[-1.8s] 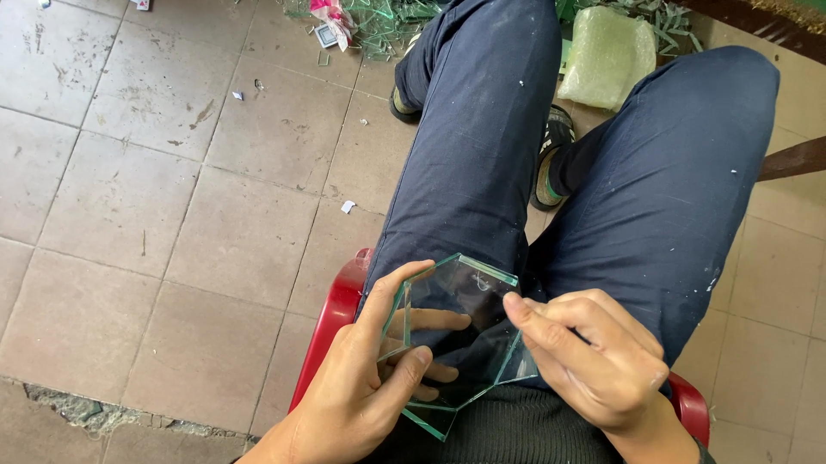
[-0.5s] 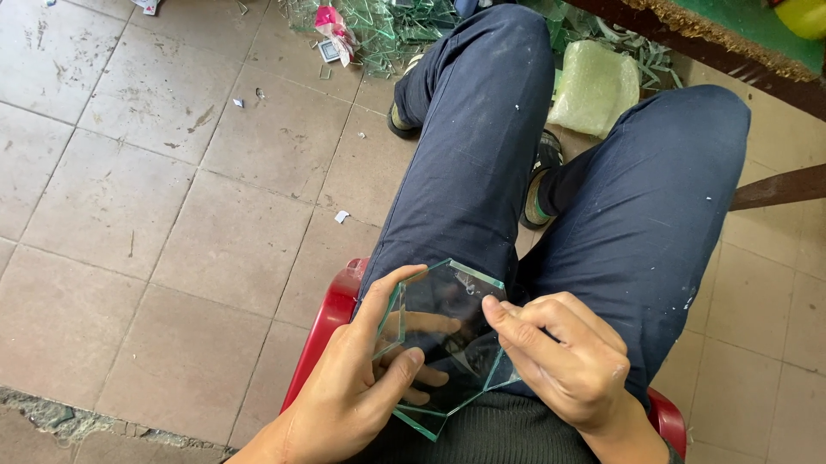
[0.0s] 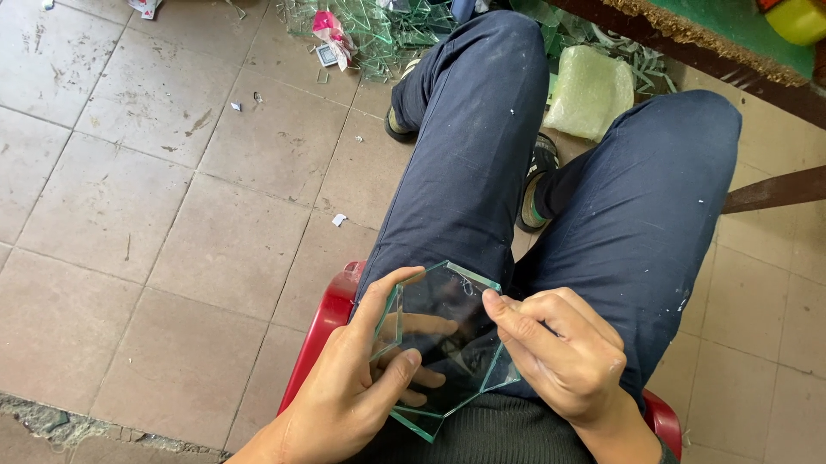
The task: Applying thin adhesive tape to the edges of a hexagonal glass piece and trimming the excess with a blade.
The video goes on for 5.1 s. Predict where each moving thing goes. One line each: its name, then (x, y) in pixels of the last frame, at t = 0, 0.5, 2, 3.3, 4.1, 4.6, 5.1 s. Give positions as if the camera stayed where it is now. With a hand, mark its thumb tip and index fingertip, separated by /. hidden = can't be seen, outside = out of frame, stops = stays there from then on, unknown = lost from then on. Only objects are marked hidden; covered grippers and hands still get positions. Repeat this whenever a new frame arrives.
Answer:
polygonal clear glass piece: (444, 345) (442, 344) (442, 319) stops
small dark metal blade: (481, 289) (482, 287) (482, 272) (488, 270) (459, 273) (486, 275) (484, 267)
left hand: (414, 350)/(424, 270) (412, 348)/(423, 272) (412, 324)/(412, 255) (436, 245)/(429, 277) (429, 273)/(429, 266) (425, 257)/(431, 286) (405, 240)/(402, 261)
right hand: (493, 305)/(490, 296) (498, 306)/(492, 296) (506, 294)/(503, 289) (513, 292)/(504, 281) (490, 292)/(474, 278) (513, 297)/(501, 282) (506, 289)/(497, 274)

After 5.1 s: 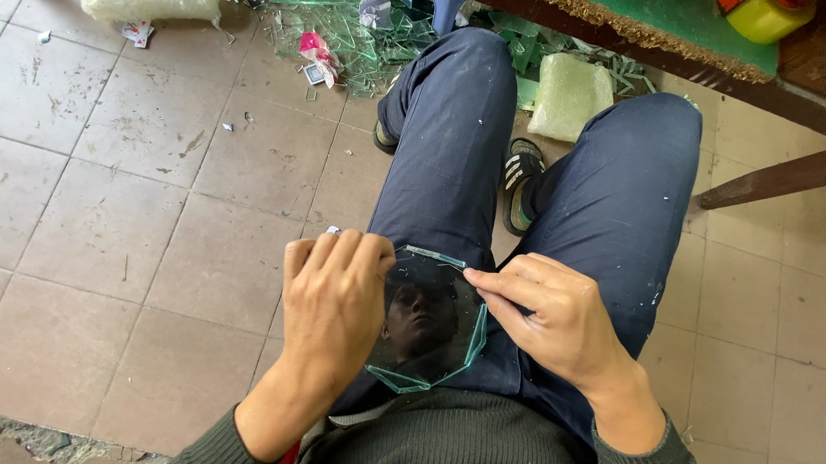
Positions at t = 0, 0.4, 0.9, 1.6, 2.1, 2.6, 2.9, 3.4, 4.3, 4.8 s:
small dark metal blade: (456, 268) (449, 266) (432, 263) (419, 266) (428, 263) (424, 264) (420, 271) (420, 271) (434, 265) (422, 266)
left hand: (380, 245)/(379, 266) (272, 198)/(280, 217) (384, 282)/(385, 244) (394, 289)/(395, 249) (397, 290)/(395, 249) (397, 290)/(394, 250) (397, 289)/(394, 250) (396, 290)/(395, 253) (367, 292)/(398, 263) (364, 289)/(388, 270)
right hand: (478, 288)/(467, 274) (473, 285)/(462, 272) (451, 278)/(445, 273) (443, 281)/(435, 275) (452, 276)/(443, 272) (444, 276)/(438, 275) (443, 286)/(438, 285) (443, 284)/(435, 283) (456, 274)/(449, 272) (449, 279)/(437, 277)

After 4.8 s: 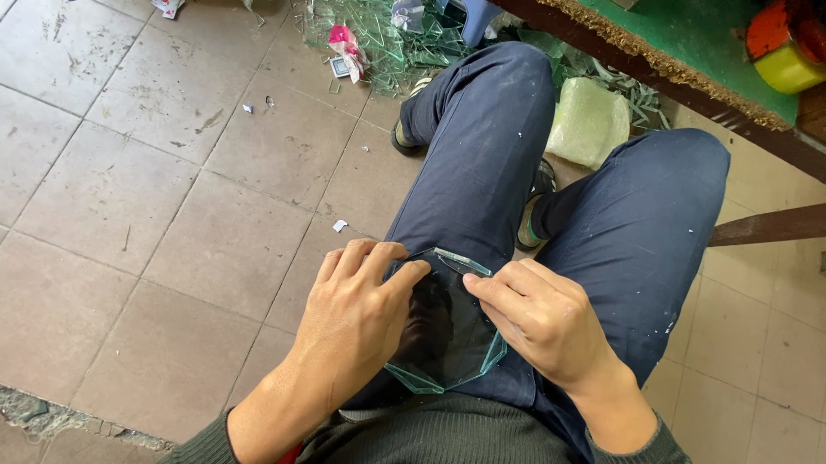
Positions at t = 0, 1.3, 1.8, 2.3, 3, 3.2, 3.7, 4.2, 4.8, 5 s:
left hand: (393, 285)/(419, 270) (398, 305)/(433, 272) (413, 313)/(432, 286) (416, 297)/(407, 301) (415, 293)/(425, 263) stops

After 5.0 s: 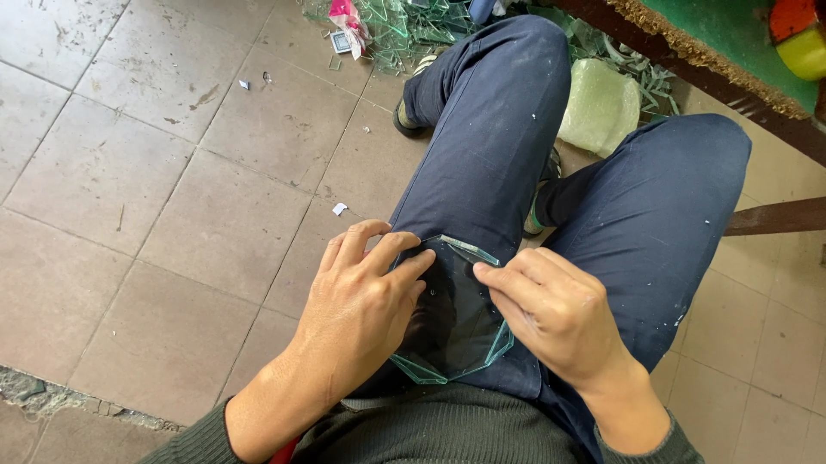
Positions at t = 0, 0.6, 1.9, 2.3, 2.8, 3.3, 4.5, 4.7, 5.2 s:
small dark metal blade: (463, 259) (468, 256) (488, 267) (508, 266) (559, 266) (576, 260) (465, 257) (470, 264) (452, 269)
left hand: (416, 281)/(431, 257) (415, 281)/(431, 257) (449, 246)/(416, 244) (495, 254)/(457, 249) (464, 333)/(439, 230) (400, 213)/(410, 226) (421, 242)/(420, 252) (417, 238)/(415, 254) (414, 227)/(410, 253)
right hand: (489, 271)/(480, 271) (493, 269)/(482, 268) (504, 279)/(501, 278) (526, 285)/(526, 285) (579, 286)/(582, 282) (593, 283)/(596, 279) (485, 272)/(481, 270) (493, 281)/(490, 277) (475, 283)/(472, 285)

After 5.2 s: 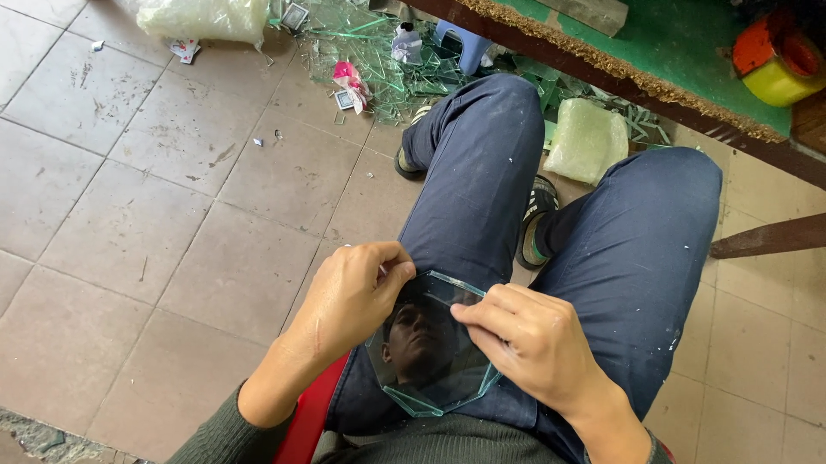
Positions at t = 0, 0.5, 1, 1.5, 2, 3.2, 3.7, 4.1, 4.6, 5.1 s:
polygonal clear glass piece: (435, 343) (434, 344) (435, 342) (435, 343) (454, 351) (454, 351) (462, 358) (469, 364) (477, 371) (545, 364)
small dark metal blade: (440, 302) (486, 299) (494, 302) (504, 299) (552, 302) (572, 293) (603, 287) (627, 281) (658, 274) (678, 291)
left hand: (406, 265)/(403, 289) (384, 261)/(396, 280) (405, 259)/(393, 283) (439, 304)/(401, 276) (462, 332)/(475, 260) (480, 333)/(527, 276) unknown
right hand: (462, 314)/(459, 316) (508, 316)/(504, 310) (513, 318)/(509, 312) (527, 315)/(525, 309) (572, 314)/(576, 316) (590, 302)/(589, 299) (266, 340)/(244, 312) (295, 303)/(283, 288) (671, 291)/(651, 276) (692, 295)/(673, 312)

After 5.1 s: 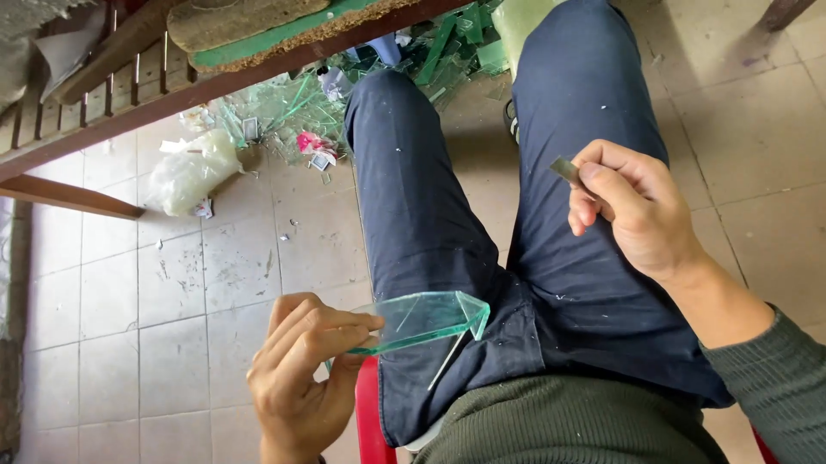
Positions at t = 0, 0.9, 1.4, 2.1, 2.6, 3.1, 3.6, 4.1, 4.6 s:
polygonal clear glass piece: (416, 333) (381, 325) (381, 333) (450, 401) (474, 411) (475, 424) (468, 421) stops
small dark metal blade: (568, 173) (488, 316) (497, 348) (458, 309) (464, 342) (457, 354) (451, 352) stops
left hand: (355, 323)/(366, 343) (340, 349)/(342, 360) (351, 359)/(350, 361) (418, 358)/(440, 329) (432, 385)/(473, 360) stops
right hand: (582, 168)/(576, 194) (492, 314)/(495, 346) (492, 321)/(497, 350) (472, 297)/(467, 297) (487, 345)/(473, 336) (482, 350)/(465, 346) (475, 350)/(460, 347) stops

